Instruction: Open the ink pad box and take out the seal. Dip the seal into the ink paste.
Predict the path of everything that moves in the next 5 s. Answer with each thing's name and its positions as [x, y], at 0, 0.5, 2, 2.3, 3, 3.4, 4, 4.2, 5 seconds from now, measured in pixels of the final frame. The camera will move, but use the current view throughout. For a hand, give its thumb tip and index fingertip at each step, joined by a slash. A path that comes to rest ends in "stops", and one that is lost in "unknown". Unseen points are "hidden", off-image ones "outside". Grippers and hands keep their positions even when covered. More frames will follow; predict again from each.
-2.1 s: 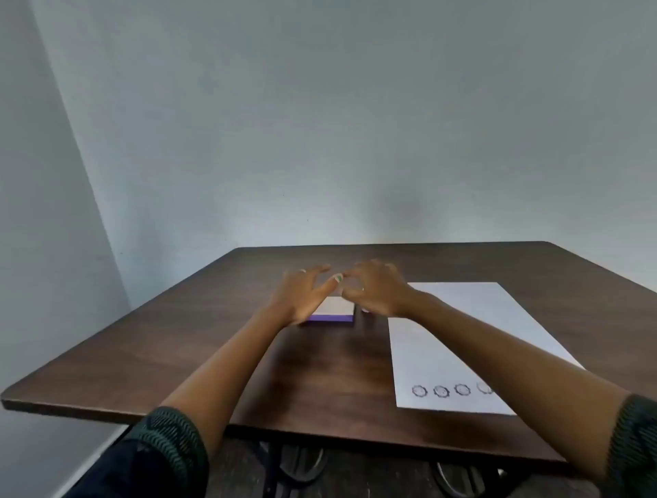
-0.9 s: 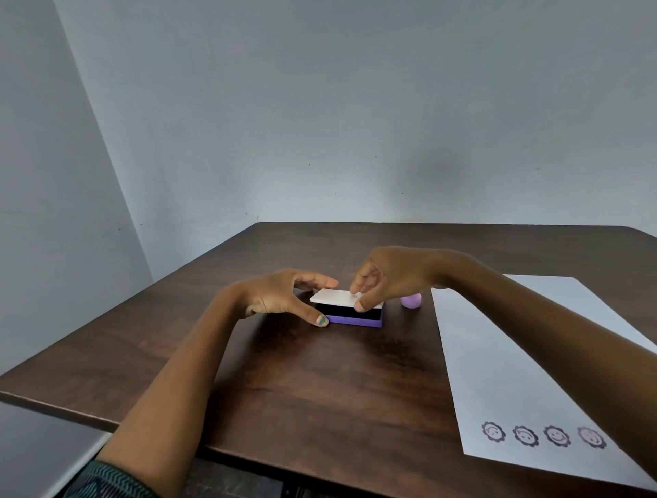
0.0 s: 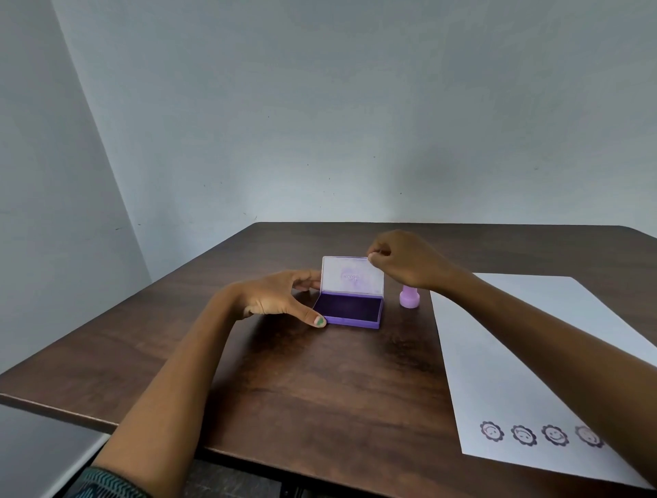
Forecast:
purple ink pad box with white lid: [350, 301] [352, 304] [346, 314] stops
small pink stamp: [410, 297] [410, 297] [395, 264] [395, 258] [395, 244] [409, 246] [409, 247] [403, 251] [331, 288]
pink stamp cap with yellow smiley: hidden hidden [383, 263] [382, 258] [374, 250] [413, 304] [416, 323] stops
left hand: [324, 325]/[341, 286] [324, 324]/[336, 279] [388, 275]/[385, 246] [392, 268]/[390, 245] [382, 256]/[379, 238] [419, 308]/[418, 291] [404, 294]/[397, 273] [334, 289]/[327, 263] [323, 320]/[328, 292]
right hand: [373, 252]/[375, 263] [365, 260]/[397, 277] [400, 263]/[388, 254] [399, 260]/[385, 250] [403, 246]/[396, 234] [415, 246]/[409, 235] [411, 246]/[406, 238] [407, 246]/[401, 243] [329, 287]/[319, 277]

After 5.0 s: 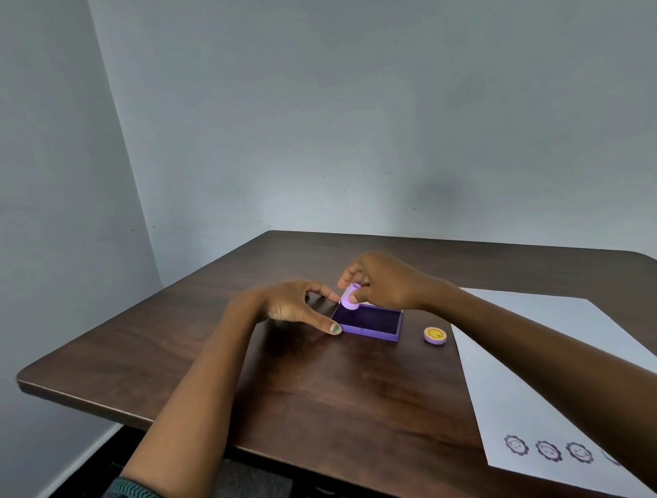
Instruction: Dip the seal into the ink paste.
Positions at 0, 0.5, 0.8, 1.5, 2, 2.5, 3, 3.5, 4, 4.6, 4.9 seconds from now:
right hand: [348, 296]/[338, 285] [339, 299]/[334, 292] [338, 298]/[332, 292] [338, 295]/[338, 291] [341, 292]/[339, 294] [343, 295]/[341, 299] [341, 293]/[342, 298] [343, 292]/[342, 295] stops

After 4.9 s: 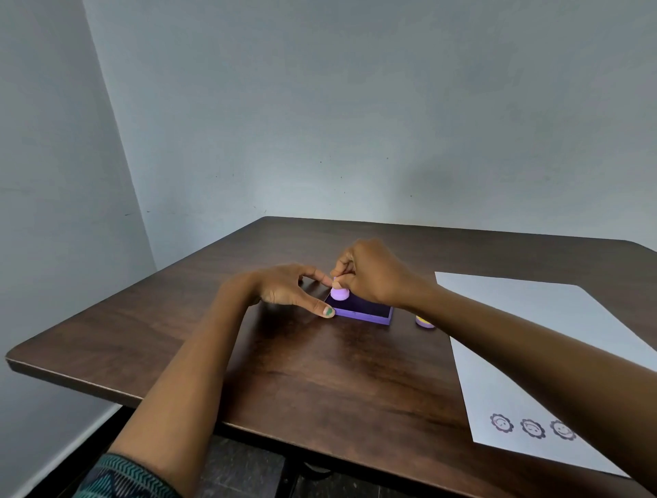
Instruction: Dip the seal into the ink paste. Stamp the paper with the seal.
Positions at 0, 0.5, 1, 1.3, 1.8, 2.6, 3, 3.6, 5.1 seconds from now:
small pink stamp: [340, 292] [339, 292] [349, 265] [362, 255] [496, 241] [627, 386] [628, 407] [624, 411] [620, 415]
left hand: [335, 313]/[339, 286] [336, 311]/[339, 287] [333, 310]/[338, 285] [337, 307]/[337, 283] [371, 270]/[355, 251] [516, 354]/[500, 318] stops
right hand: [335, 280]/[333, 278] [332, 283]/[332, 277] [356, 259]/[351, 257] [371, 257]/[359, 250] [512, 237]/[493, 229] [619, 373]/[600, 360] [613, 388]/[593, 376] [608, 394]/[586, 380] [608, 402]/[591, 386]

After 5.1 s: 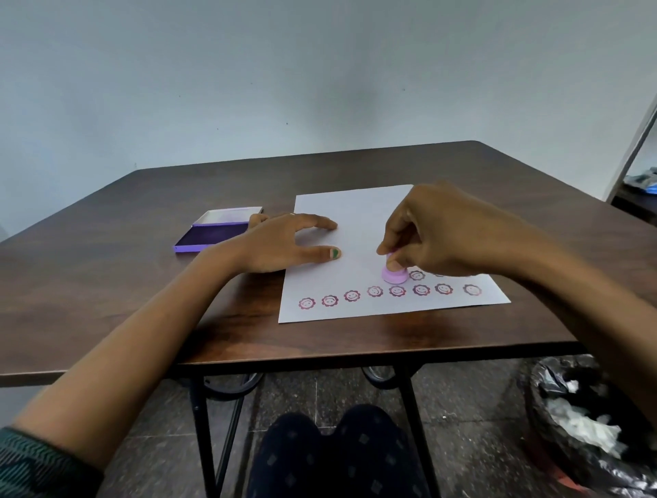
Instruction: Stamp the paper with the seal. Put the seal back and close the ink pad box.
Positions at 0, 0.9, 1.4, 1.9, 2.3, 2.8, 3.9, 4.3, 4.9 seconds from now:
small pink stamp: [395, 272] [396, 272] [407, 232] [398, 202] [310, 142] [310, 154] [302, 162] stops
pink stamp cap with yellow smiley: [278, 237] [278, 237] [278, 237] [278, 237] [278, 237] [278, 239] [289, 164] stops
left hand: [338, 247]/[339, 225] [338, 247]/[338, 224] [338, 246]/[338, 224] [340, 243]/[337, 221] [282, 185]/[283, 184] [287, 229]/[286, 223] [284, 166]/[288, 153] stops
right hand: [387, 265]/[377, 256] [383, 264]/[377, 259] [413, 223]/[401, 215] [412, 197]/[398, 196] [316, 138]/[312, 133] [316, 153]/[309, 147] [308, 158]/[308, 152] [307, 159]/[305, 151] [306, 160]/[302, 153]

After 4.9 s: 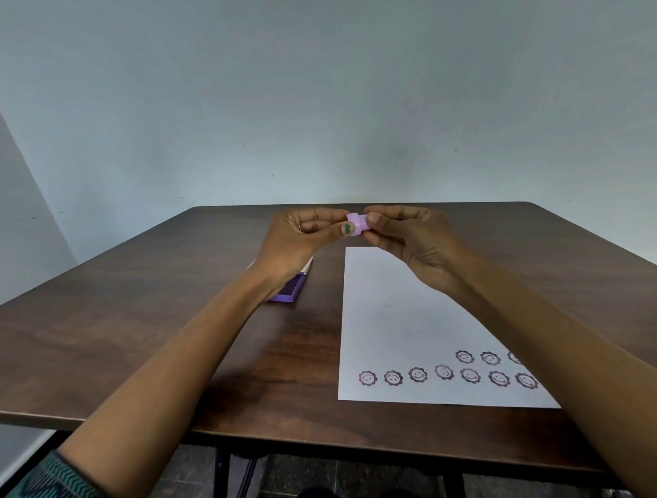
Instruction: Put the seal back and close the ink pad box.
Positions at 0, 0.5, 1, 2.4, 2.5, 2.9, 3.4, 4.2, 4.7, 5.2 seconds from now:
purple ink pad box with white lid: [293, 285] [293, 285] [293, 285] [261, 280] [261, 279] [259, 275] [253, 279] [253, 288] stops
small pink stamp: [360, 223] [345, 239] [333, 265] stops
pink stamp cap with yellow smiley: [351, 224] [339, 244] [332, 273] hidden hidden hidden hidden hidden hidden hidden
left hand: [349, 228]/[351, 216] [328, 224]/[331, 217] [306, 224]/[309, 226] [252, 307]/[259, 264] [253, 306]/[260, 266] [254, 303]/[263, 268] [253, 303]/[260, 269] [242, 283]/[252, 264] stops
right hand: [369, 220]/[365, 213] [347, 231]/[354, 222] [327, 256]/[326, 250] [298, 246]/[297, 249] [299, 246]/[297, 248] [294, 232]/[295, 238] [279, 236]/[271, 239] [268, 273]/[269, 273] [269, 305]/[274, 275] [274, 302]/[277, 276]

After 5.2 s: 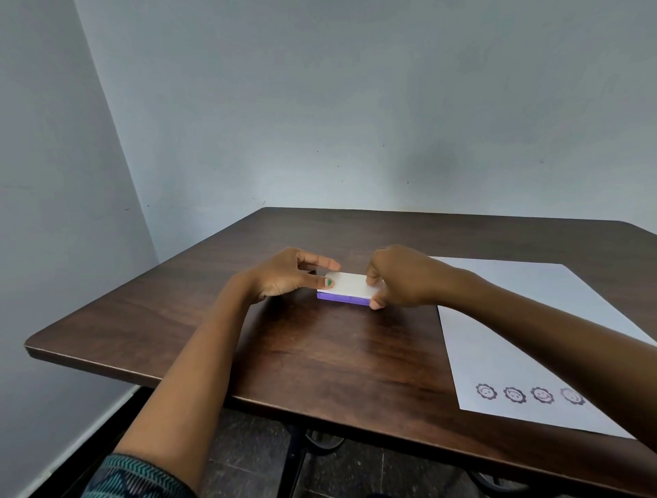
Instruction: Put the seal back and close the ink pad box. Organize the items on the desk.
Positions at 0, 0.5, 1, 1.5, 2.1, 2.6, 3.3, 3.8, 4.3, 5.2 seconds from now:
purple ink pad box with white lid: [349, 289] [346, 278] [346, 276] [358, 276] [358, 276] [358, 276] [358, 276] [355, 274] [356, 275] [351, 272]
small pink stamp: [420, 274] [420, 274] [420, 274] [420, 274] [420, 274] [420, 274] [420, 274] [411, 268] [400, 259] [400, 259]
left hand: [331, 283]/[341, 268] [329, 270]/[336, 262] [331, 266]/[336, 258] [350, 256]/[344, 240] [400, 208]/[395, 184] [383, 211]/[375, 191] [370, 263]/[361, 235] [367, 274]/[362, 248] [369, 277]/[364, 250] [401, 281]/[388, 253]
right hand: [368, 305]/[367, 279] [370, 279]/[366, 266] [368, 278]/[366, 265] [371, 252]/[375, 235] [405, 209]/[406, 190] [416, 198]/[413, 187] [426, 252]/[419, 246] [411, 249]/[412, 266] [395, 248]/[400, 250] [450, 316]/[464, 262]

